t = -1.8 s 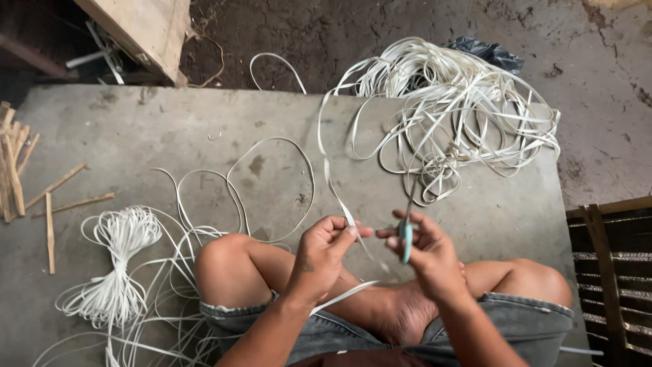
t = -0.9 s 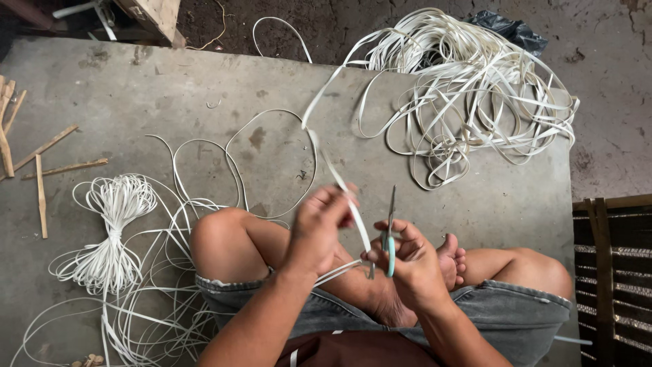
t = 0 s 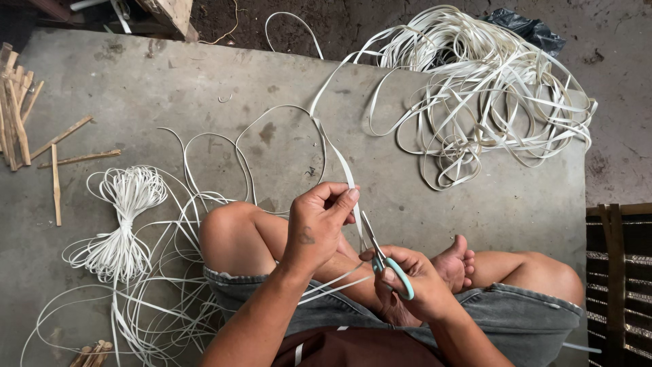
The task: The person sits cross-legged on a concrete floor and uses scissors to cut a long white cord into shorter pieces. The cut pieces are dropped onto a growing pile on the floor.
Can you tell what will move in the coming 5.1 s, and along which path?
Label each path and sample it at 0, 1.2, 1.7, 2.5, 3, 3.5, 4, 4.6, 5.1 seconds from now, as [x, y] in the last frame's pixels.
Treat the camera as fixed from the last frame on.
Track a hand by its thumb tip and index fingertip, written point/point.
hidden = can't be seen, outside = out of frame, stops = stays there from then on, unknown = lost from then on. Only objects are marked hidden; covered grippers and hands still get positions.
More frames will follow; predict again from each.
long flat white cord: [352, 190] [355, 197] [354, 196] [357, 199] stops
left hand: [356, 192]/[358, 194] [359, 200]/[360, 202] [353, 194]/[360, 201] [361, 197]/[362, 211] [362, 197]/[366, 209] [362, 200]/[370, 209] [361, 195]/[367, 204] stops

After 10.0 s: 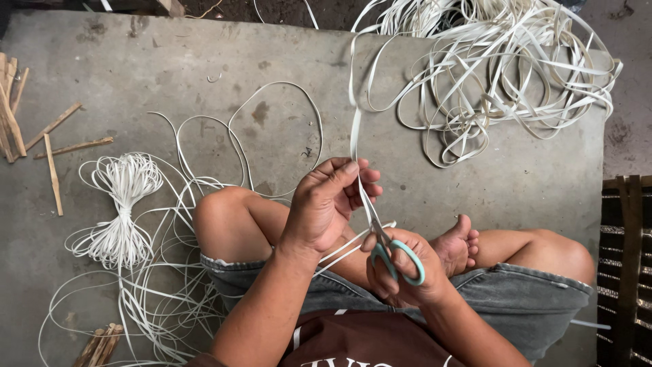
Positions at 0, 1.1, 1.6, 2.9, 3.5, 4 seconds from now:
scissors with light blue handles: [385, 242] [427, 204] [434, 204] [424, 195] [417, 203] [418, 179]
long flat white cord: [357, 171] [386, 168] [396, 186] [389, 167] [344, 132] [385, 148]
left hand: [347, 164]/[360, 164] [382, 184]/[390, 172] [382, 178]/[398, 167] [403, 176]/[403, 154] [353, 137]/[353, 127] [395, 156]/[394, 153]
right hand: [400, 255]/[367, 247] [405, 219]/[411, 195] [410, 221]/[412, 197] [399, 209]/[411, 184] [411, 215]/[418, 179] [393, 192]/[410, 170]

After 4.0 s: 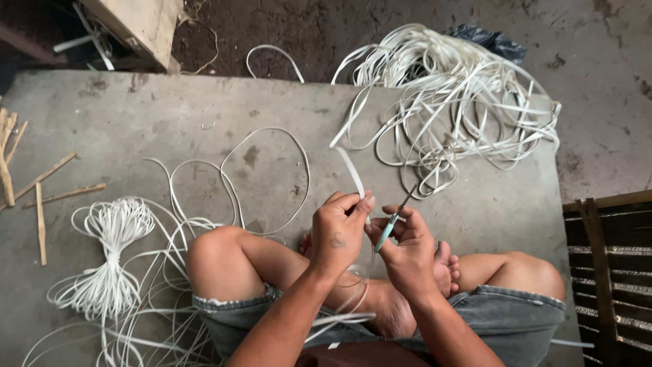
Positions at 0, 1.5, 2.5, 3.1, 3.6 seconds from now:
scissors with light blue handles: [393, 220] [399, 206] [407, 220] [395, 249] [395, 248]
long flat white cord: [362, 194] [373, 186] [365, 201] [366, 217] [369, 216]
left hand: [371, 200]/[370, 197] [373, 196]/[378, 186] [362, 213]/[367, 188] [357, 222]/[367, 204] [361, 220]/[368, 214]
right hand: [373, 233]/[386, 212] [376, 217]/[386, 198] [399, 231]/[390, 208] [394, 265]/[376, 237] [393, 264]/[375, 237]

